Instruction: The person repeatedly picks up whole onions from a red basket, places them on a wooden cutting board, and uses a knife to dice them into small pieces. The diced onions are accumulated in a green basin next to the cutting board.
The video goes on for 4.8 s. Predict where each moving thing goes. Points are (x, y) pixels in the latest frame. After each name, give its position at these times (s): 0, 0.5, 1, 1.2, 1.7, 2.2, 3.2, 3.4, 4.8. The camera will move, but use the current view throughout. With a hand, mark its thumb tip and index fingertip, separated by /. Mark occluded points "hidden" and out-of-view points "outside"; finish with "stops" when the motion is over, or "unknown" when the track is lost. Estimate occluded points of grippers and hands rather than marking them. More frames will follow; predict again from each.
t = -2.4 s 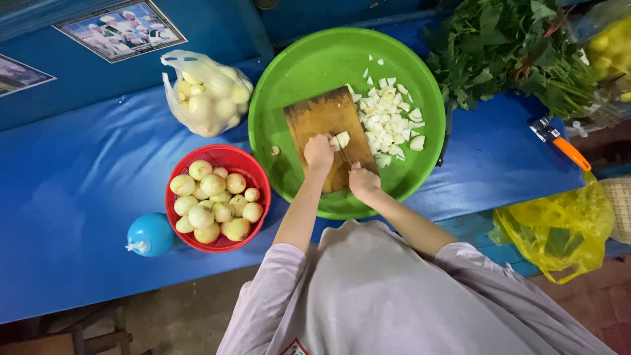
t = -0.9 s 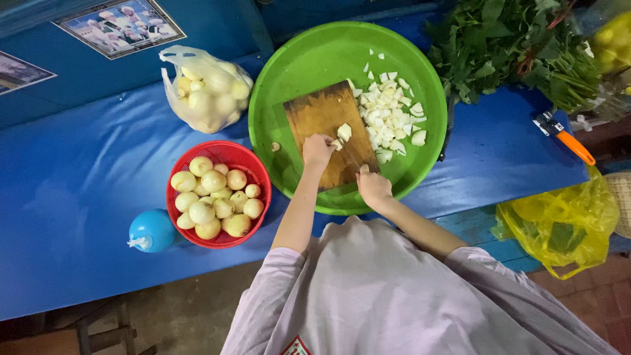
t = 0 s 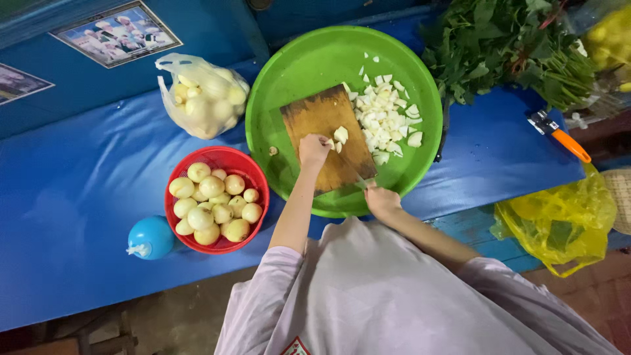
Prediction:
kitchen knife: (355, 174) (363, 170) (348, 179) (354, 178) (356, 177) (362, 143) (355, 147) (355, 147) (362, 164)
cut onion chunk: (341, 134) (345, 134) (350, 134) (347, 133) (328, 129) (314, 130) (342, 136) (343, 135) (338, 134)
left hand: (329, 146)/(327, 141) (339, 136)/(345, 126) (346, 140)/(357, 136) (346, 142)/(350, 140) (326, 136)/(321, 132) (314, 138)/(309, 133) (341, 139)/(339, 136) (342, 139)/(339, 137) (319, 141)/(316, 128)
right hand: (365, 191)/(373, 190) (373, 188)/(383, 190) (356, 191)/(363, 186) (365, 193)/(374, 192) (363, 190)/(370, 188) (371, 157)/(377, 159) (364, 164)/(371, 167) (363, 164)/(369, 168) (369, 178)/(377, 177)

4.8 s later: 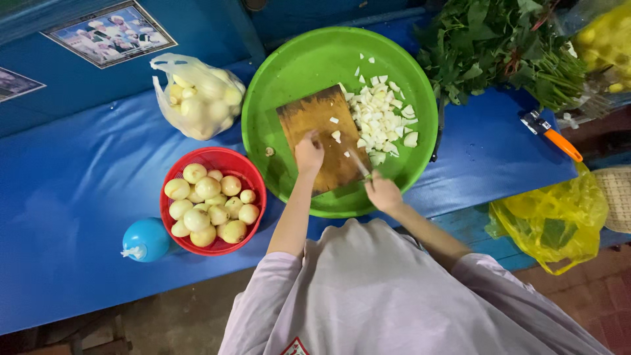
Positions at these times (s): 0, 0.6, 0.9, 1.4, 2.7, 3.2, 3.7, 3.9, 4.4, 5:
kitchen knife: (360, 166) (362, 154) (352, 143) (371, 139) (353, 143) (350, 146) (352, 145) (349, 142) (341, 133) (337, 134)
peeled round onion: (207, 187) (207, 187) (207, 187) (207, 187) (336, 140) (331, 138) stops
left hand: (317, 142)/(315, 130) (311, 160)/(306, 145) (296, 166)/(294, 151) (244, 196)/(236, 183) (342, 154)/(332, 130) (332, 149)/(326, 126) (337, 145)/(327, 128) stops
right hand: (367, 180)/(375, 179) (367, 164)/(375, 159) (355, 157)/(364, 157) (375, 160)/(383, 162) (361, 164)/(364, 157) (358, 162)/(363, 159) (360, 161)/(365, 156) (357, 158)/(364, 154) (353, 150)/(356, 149) (349, 147)/(350, 141)

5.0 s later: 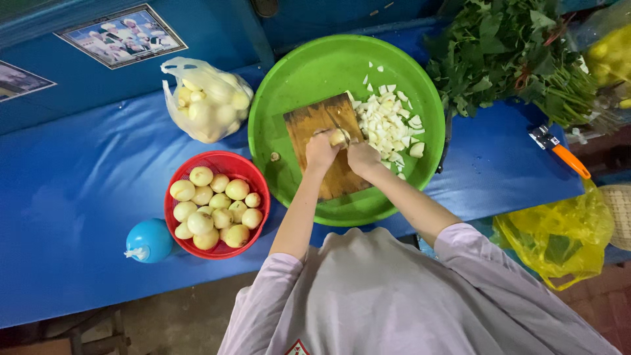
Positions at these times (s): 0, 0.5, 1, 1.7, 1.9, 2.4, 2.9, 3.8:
kitchen knife: (344, 136) (345, 163) (350, 166) stops
peeled round onion: (337, 138) (339, 159) (344, 161) stops
left hand: (340, 146)/(334, 129) (335, 159)/(322, 143) (349, 132)/(339, 115) (349, 132)/(336, 117) (357, 131)/(337, 115) (360, 130)/(337, 113) (358, 131)/(337, 116) (351, 172)/(352, 153)
right hand: (356, 150)/(357, 143) (350, 175)/(358, 173) (354, 177)/(362, 173) (354, 177)/(362, 173) (355, 177)/(363, 172) (357, 176)/(364, 176) stops

